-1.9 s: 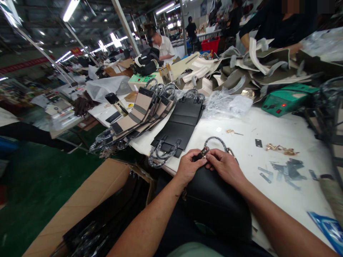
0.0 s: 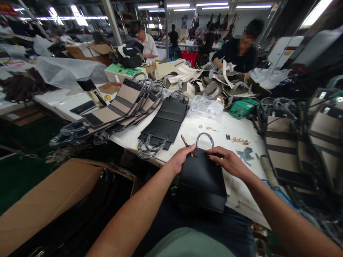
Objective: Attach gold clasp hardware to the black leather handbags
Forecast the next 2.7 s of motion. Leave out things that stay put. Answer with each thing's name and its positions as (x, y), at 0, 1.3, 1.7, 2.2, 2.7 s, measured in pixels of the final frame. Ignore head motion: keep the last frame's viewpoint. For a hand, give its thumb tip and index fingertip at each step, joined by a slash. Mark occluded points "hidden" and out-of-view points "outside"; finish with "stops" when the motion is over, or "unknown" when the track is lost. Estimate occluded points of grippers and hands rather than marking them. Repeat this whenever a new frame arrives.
right hand: (211, 157)/(207, 153) (206, 157)/(199, 154) stops

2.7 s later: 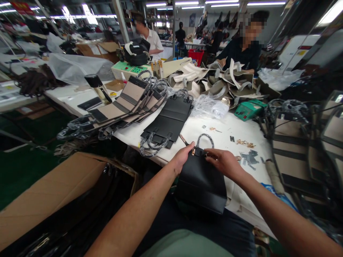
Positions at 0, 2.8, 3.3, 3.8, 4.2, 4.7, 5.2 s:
black leather handbag panel with beige lining: (202, 178) (196, 163) (198, 170) (198, 166) (199, 166) (197, 167) (197, 173)
small gold clasp piece: (193, 152) (194, 156) (191, 151) (191, 150) (191, 151) (190, 150) (184, 149)
left hand: (194, 144)/(203, 154) (193, 147)/(196, 153) (193, 142)/(203, 151) (192, 141)/(201, 146) stops

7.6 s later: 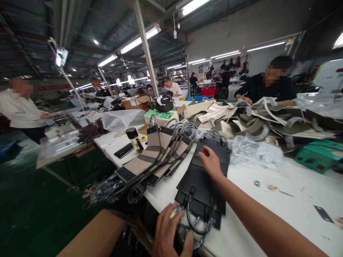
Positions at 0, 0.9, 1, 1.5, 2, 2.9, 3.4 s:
black leather handbag panel with handles: (205, 175) (228, 177) (257, 192) hidden outside outside outside
right hand: (200, 152)/(203, 147) (255, 152)/(248, 151) (300, 164)/(278, 155) unknown

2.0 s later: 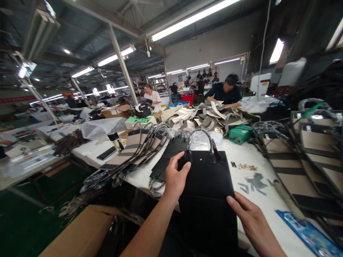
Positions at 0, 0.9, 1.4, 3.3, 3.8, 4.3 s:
black leather handbag panel with handles: (207, 196) (206, 203) (206, 204) hidden (204, 219) (202, 214)
left hand: (190, 163)/(183, 153) (186, 168)/(184, 167) (188, 171)/(193, 172) unknown
right hand: (228, 199)/(220, 187) (218, 176)/(215, 179) (223, 176)/(225, 171) (219, 154)/(220, 158) (192, 176)/(192, 178) (193, 182)/(197, 187)

